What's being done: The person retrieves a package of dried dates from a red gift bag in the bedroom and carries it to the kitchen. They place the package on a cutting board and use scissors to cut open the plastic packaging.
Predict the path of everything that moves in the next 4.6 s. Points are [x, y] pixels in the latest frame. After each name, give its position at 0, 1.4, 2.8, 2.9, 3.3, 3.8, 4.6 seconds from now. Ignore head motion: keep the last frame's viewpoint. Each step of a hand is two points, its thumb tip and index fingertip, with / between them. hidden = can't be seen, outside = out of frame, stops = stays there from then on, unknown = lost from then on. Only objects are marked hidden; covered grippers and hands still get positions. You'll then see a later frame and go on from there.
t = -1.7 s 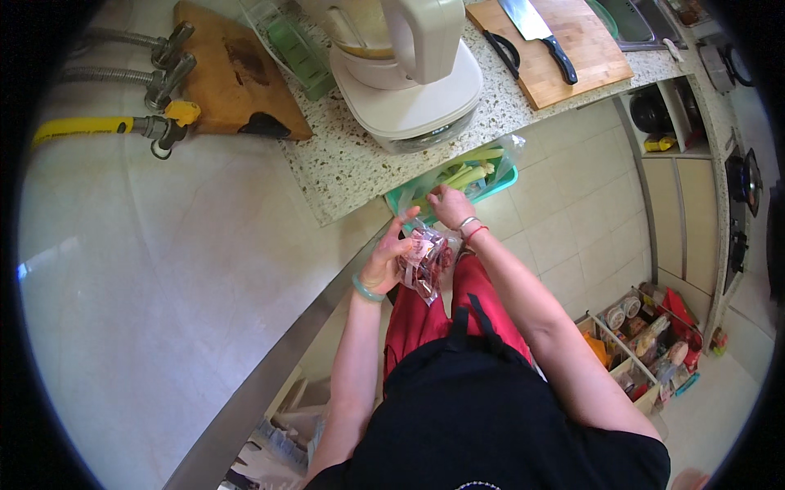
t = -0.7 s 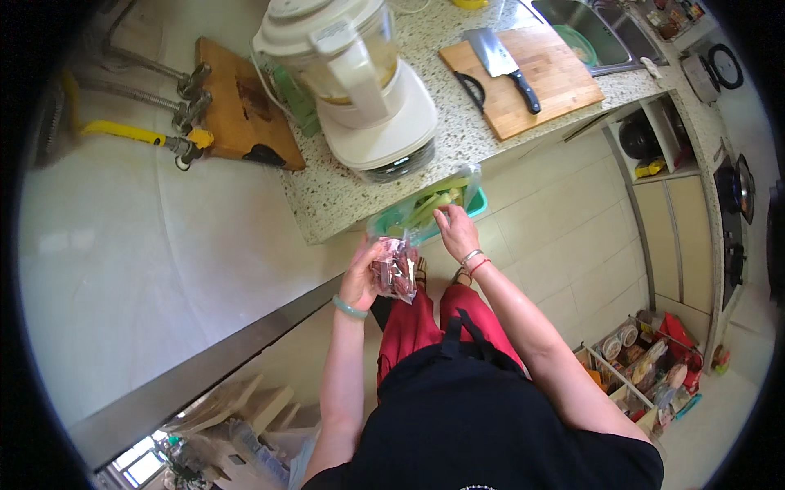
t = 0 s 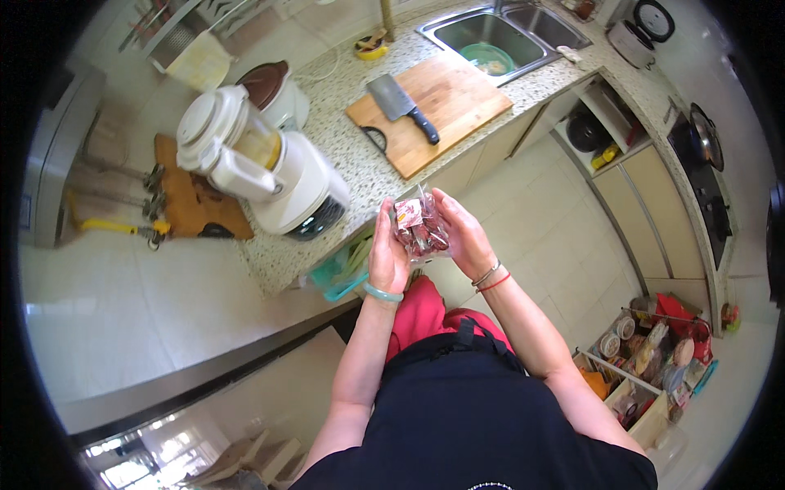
clear plastic package of dried red dates: [421, 228] [469, 89] [459, 62] [453, 61] [455, 73] [458, 97] [452, 67]
left hand: [381, 214]/[392, 197] [466, 93]/[448, 97] [435, 68]/[431, 74] [433, 71]/[428, 78] [430, 78]/[430, 86] [437, 109]/[438, 113] [318, 12]/[307, 19]
right hand: [447, 201]/[432, 191] [461, 82]/[458, 84] [440, 64]/[442, 66] [436, 60]/[437, 63] [434, 76]/[438, 77] [442, 90]/[439, 89] outside/[336, 13]

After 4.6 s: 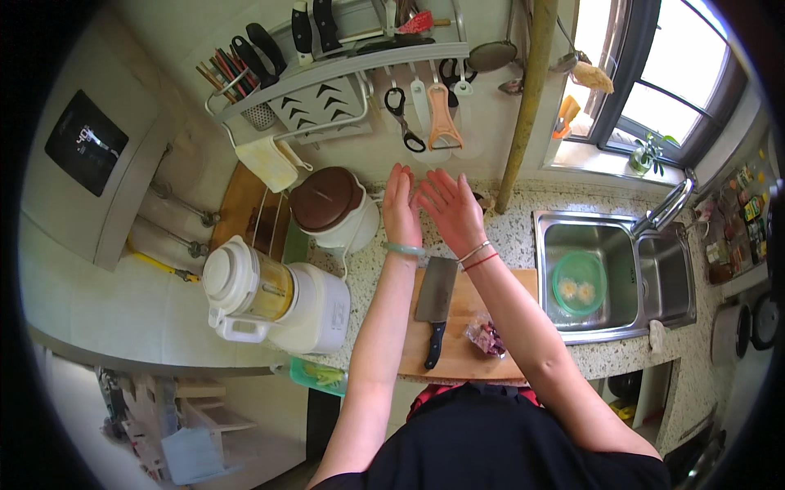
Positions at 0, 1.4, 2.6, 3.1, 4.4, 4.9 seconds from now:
black-handled scissors: [401, 116] [433, 207] [510, 300] [518, 317] [512, 299] [514, 325]
left hand: [403, 177]/[399, 165] [408, 216]/[408, 210] [468, 318]/[463, 309] [471, 327]/[466, 329] [469, 325]/[463, 324] [473, 331]/[469, 330]
right hand: [466, 175]/[436, 172] [484, 188]/[465, 182] [505, 309]/[500, 306] [515, 315]/[502, 320] [498, 305]/[502, 299] [509, 327]/[497, 327]

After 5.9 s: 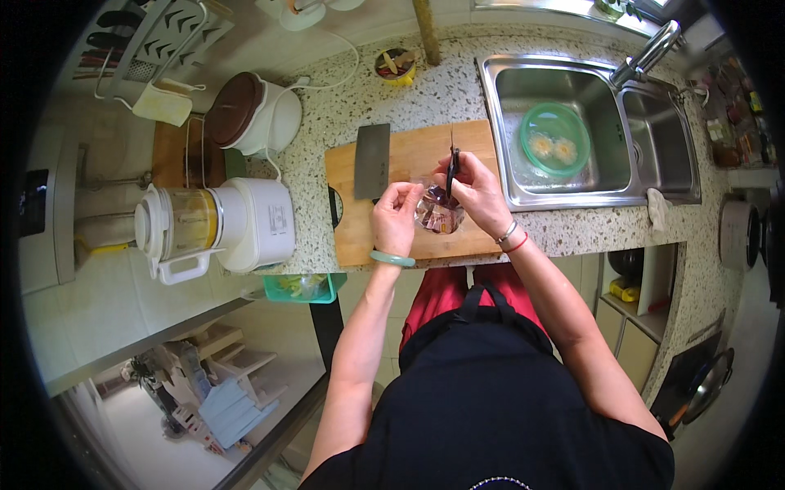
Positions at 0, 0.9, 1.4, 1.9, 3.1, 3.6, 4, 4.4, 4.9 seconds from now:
clear plastic package of dried red dates: [438, 211] [429, 200] [439, 192] [432, 192] [430, 184] stops
black-handled scissors: [451, 167] [447, 226] [473, 192] [445, 215] [435, 236] [436, 238] [431, 231] stops
left hand: [421, 186]/[419, 190] [416, 214]/[412, 211] [421, 194]/[423, 192] [425, 205]/[428, 213] [408, 202]/[409, 206] stops
right hand: [444, 179]/[444, 169] [440, 231]/[442, 232] [455, 201]/[465, 190] [440, 221]/[447, 207] [433, 236]/[428, 259] [434, 238]/[430, 261] [429, 229]/[425, 252] [428, 230]/[432, 253] [429, 226]/[431, 250]

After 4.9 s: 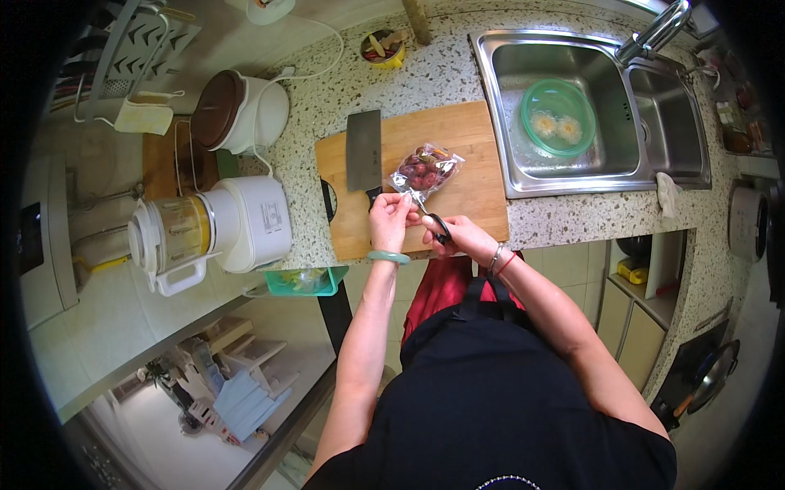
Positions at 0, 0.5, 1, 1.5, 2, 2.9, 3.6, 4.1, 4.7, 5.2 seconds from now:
black-handled scissors: [429, 218] [430, 218] [429, 218] [429, 217] [428, 211] [458, 178] [444, 166] [453, 165] [447, 167] [456, 162]
left hand: [405, 194]/[403, 198] [403, 196]/[402, 200] [404, 198]/[403, 204] [407, 198]/[404, 203] [412, 199]/[409, 202] [403, 183]/[401, 185] [422, 182]/[409, 181] [418, 182]/[408, 175] [424, 185]/[416, 173] [418, 190]/[417, 181]
right hand: [425, 218]/[430, 242] [426, 220]/[436, 241] [424, 216]/[433, 237] [425, 216]/[434, 238] [427, 210]/[431, 234] [439, 193]/[452, 188] [433, 180]/[446, 172] [438, 178]/[448, 170] [434, 183]/[449, 172] [439, 178]/[451, 172]

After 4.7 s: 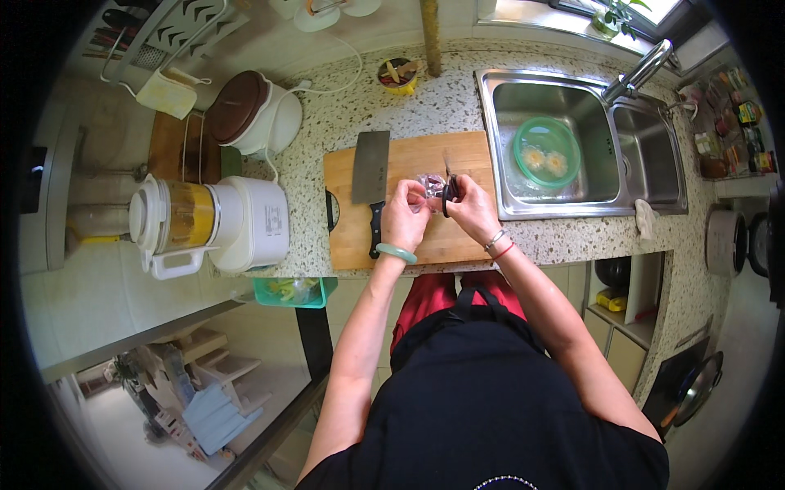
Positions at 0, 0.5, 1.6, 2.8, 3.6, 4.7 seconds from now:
black-handled scissors: [448, 187] [455, 184] [470, 187] [470, 191] [473, 186] [474, 184]
left hand: [424, 203]/[418, 191] [420, 205]/[420, 197] [422, 208]/[422, 204] [439, 213]/[427, 211] [433, 214]/[427, 216] [432, 207]/[427, 204]
right hand: [435, 200]/[449, 192] [440, 197]/[450, 193] [450, 192]/[460, 188] [456, 201]/[473, 182] [464, 196]/[479, 180] [464, 198]/[478, 179]

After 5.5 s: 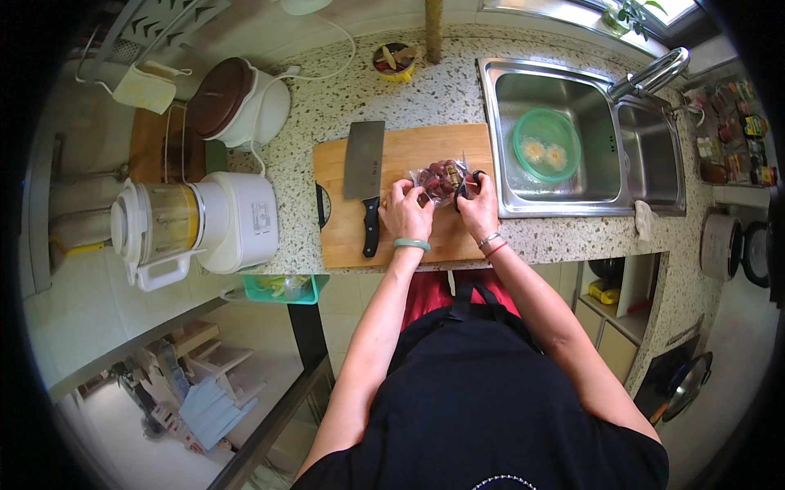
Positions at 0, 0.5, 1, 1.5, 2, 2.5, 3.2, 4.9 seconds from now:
clear plastic package of dried red dates: [440, 180] [446, 176] [449, 176] [449, 177] [445, 180] [447, 180] [446, 181] [458, 184]
black-handled scissors: [467, 181] [475, 176] [479, 175] [476, 177] [475, 171] [470, 169] [471, 169] [487, 180]
dried red date: hidden [423, 197] [411, 215] hidden hidden hidden hidden hidden
right hand: [457, 195]/[472, 175] [466, 186]/[482, 168] [469, 186]/[486, 168] [465, 190]/[483, 172] [459, 181]/[486, 168] [461, 185]/[482, 167] [460, 185]/[483, 167] [468, 183]/[485, 177]

